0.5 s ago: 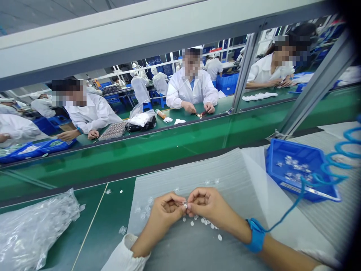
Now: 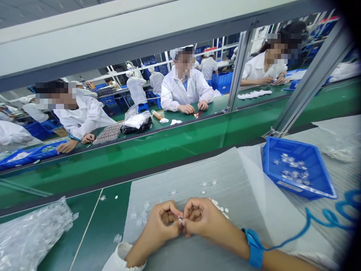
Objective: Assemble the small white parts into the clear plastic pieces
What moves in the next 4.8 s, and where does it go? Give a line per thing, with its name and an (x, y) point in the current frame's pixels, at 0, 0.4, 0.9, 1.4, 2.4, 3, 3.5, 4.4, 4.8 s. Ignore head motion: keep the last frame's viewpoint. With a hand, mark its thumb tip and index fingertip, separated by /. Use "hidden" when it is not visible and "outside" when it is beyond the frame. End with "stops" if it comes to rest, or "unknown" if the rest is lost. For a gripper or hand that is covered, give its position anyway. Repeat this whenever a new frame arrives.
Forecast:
clear plastic piece: (181, 220) (182, 219) (181, 219) (180, 216) (162, 192) stops
small white disc: (181, 220) (182, 219) (181, 219) (180, 216) (162, 192) stops
clear plastic piece: hidden hidden hidden hidden hidden (147, 205) (155, 197) (153, 192) (153, 191)
small white disc: hidden hidden hidden hidden hidden (182, 205) (183, 203) (186, 205) (186, 198)
left hand: (186, 222)/(179, 221) (184, 222)/(180, 219) (186, 221)/(180, 220) (184, 217)/(178, 216) (162, 194)/(166, 189) (148, 208)/(153, 202) (154, 196)/(157, 190) (155, 193)/(155, 186) (154, 192)/(155, 185)
right hand: (184, 225)/(184, 221) (182, 224)/(185, 219) (183, 222)/(186, 219) (181, 217)/(184, 217) (184, 227)/(185, 232) (183, 205)/(182, 208) (182, 204)/(183, 205) (184, 204)/(189, 206) (184, 197)/(181, 196)

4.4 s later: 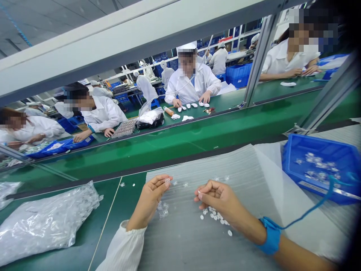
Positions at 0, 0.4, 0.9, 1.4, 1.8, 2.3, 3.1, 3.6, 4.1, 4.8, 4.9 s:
clear plastic piece: (168, 181) (168, 180) (183, 190) (192, 198) (192, 201) (194, 203) (173, 184) (165, 182) stops
small white disc: (200, 195) (199, 189) (196, 196) (194, 199) (193, 202) (194, 203) (173, 184) (165, 182) stops
clear plastic piece: hidden hidden hidden hidden hidden hidden hidden hidden (167, 208) (184, 199) (184, 199)
left hand: (170, 182)/(169, 176) (169, 181)/(169, 176) (185, 192)/(184, 186) (195, 201)/(195, 196) (195, 203)/(196, 197) (196, 204)/(195, 200) (176, 188)/(176, 186) (166, 182)/(168, 178) (169, 212)/(169, 207) (185, 198)/(188, 196) (185, 198)/(188, 195)
right hand: (197, 193)/(202, 196) (198, 188)/(194, 187) (196, 195)/(189, 194) (193, 199)/(194, 201) (194, 203)/(195, 201) (194, 203)/(199, 206) (196, 202)/(194, 206) (202, 217)/(202, 220) (206, 207)/(205, 213) (197, 205)/(198, 207) (196, 205)/(198, 206)

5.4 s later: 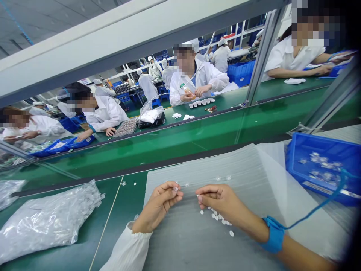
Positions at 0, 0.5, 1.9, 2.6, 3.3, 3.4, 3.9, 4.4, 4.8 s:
clear plastic piece: (177, 189) (181, 193) (194, 201) (196, 204) (193, 207) (192, 207) (193, 199) (192, 202) (191, 203)
small white disc: (198, 196) (197, 196) (195, 201) (196, 204) (193, 207) (192, 207) (193, 199) (193, 203) (191, 204)
left hand: (178, 190)/(179, 186) (183, 194)/(184, 191) (197, 203)/(198, 198) (198, 206)/(196, 202) (198, 207)/(193, 207) (197, 206)/(191, 206) (193, 201)/(193, 198) (197, 205)/(197, 211) (197, 207)/(196, 216)
right hand: (197, 197)/(196, 195) (197, 199)/(194, 196) (195, 204)/(198, 202) (197, 204)/(199, 206) (195, 209)/(199, 215) (194, 210)/(197, 216) (195, 202)/(192, 197) (194, 206)/(193, 204) (193, 209)/(192, 205)

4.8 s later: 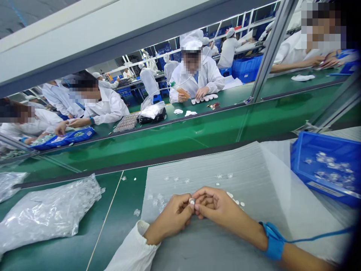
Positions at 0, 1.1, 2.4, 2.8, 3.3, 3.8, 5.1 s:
clear plastic piece: (192, 201) (189, 197) (192, 215) stops
small white disc: (192, 202) (189, 196) (192, 215) stops
clear plastic piece: hidden hidden hidden hidden (165, 207) (167, 189) (190, 197)
left hand: (197, 205)/(196, 213) (193, 196)/(191, 208) (179, 198)/(174, 203) (165, 206)/(163, 198) (165, 211)/(168, 210) (170, 187)/(169, 188) (196, 201)/(194, 194)
right hand: (193, 207)/(193, 203) (199, 203)/(197, 207) (213, 201)/(213, 208) (205, 213)/(206, 216) (202, 204)/(200, 209) (202, 198)/(200, 202) (197, 194)/(195, 195)

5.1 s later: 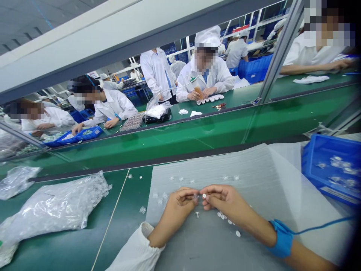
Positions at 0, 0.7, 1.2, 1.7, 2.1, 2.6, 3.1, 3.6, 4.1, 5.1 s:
clear plastic piece: (196, 196) (199, 198) (199, 199) (199, 198) (201, 203) (200, 201) (201, 203) (201, 199) (201, 199) (209, 181)
small white disc: (204, 196) (201, 199) (199, 200) (199, 198) (201, 203) (200, 201) (201, 203) (201, 199) (201, 199) (209, 181)
left hand: (201, 200)/(200, 194) (200, 201)/(200, 194) (204, 205)/(203, 196) (201, 199)/(201, 196) (203, 205)/(203, 202) (202, 204)/(201, 202) (200, 201)/(200, 204) (201, 203)/(202, 198) (201, 202)/(203, 197) (201, 227)/(205, 211)
right hand: (203, 194)/(200, 194) (200, 198)/(202, 199) (200, 201)/(204, 199) (200, 200)/(200, 198) (200, 207)/(205, 204) (202, 209)/(203, 201) (201, 207)/(200, 202) (201, 202)/(200, 195) (202, 203)/(201, 196) (212, 182)/(209, 182)

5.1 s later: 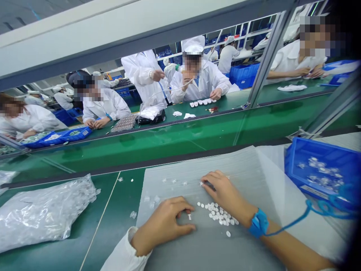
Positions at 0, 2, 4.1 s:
clear plastic piece: (190, 217) hidden (178, 217)
small white disc: (190, 217) hidden (178, 217)
clear plastic piece: (201, 183) (201, 191) (201, 191)
small white disc: (201, 183) (201, 191) (201, 191)
right hand: (205, 183)/(201, 183) (198, 193)/(198, 189) unknown

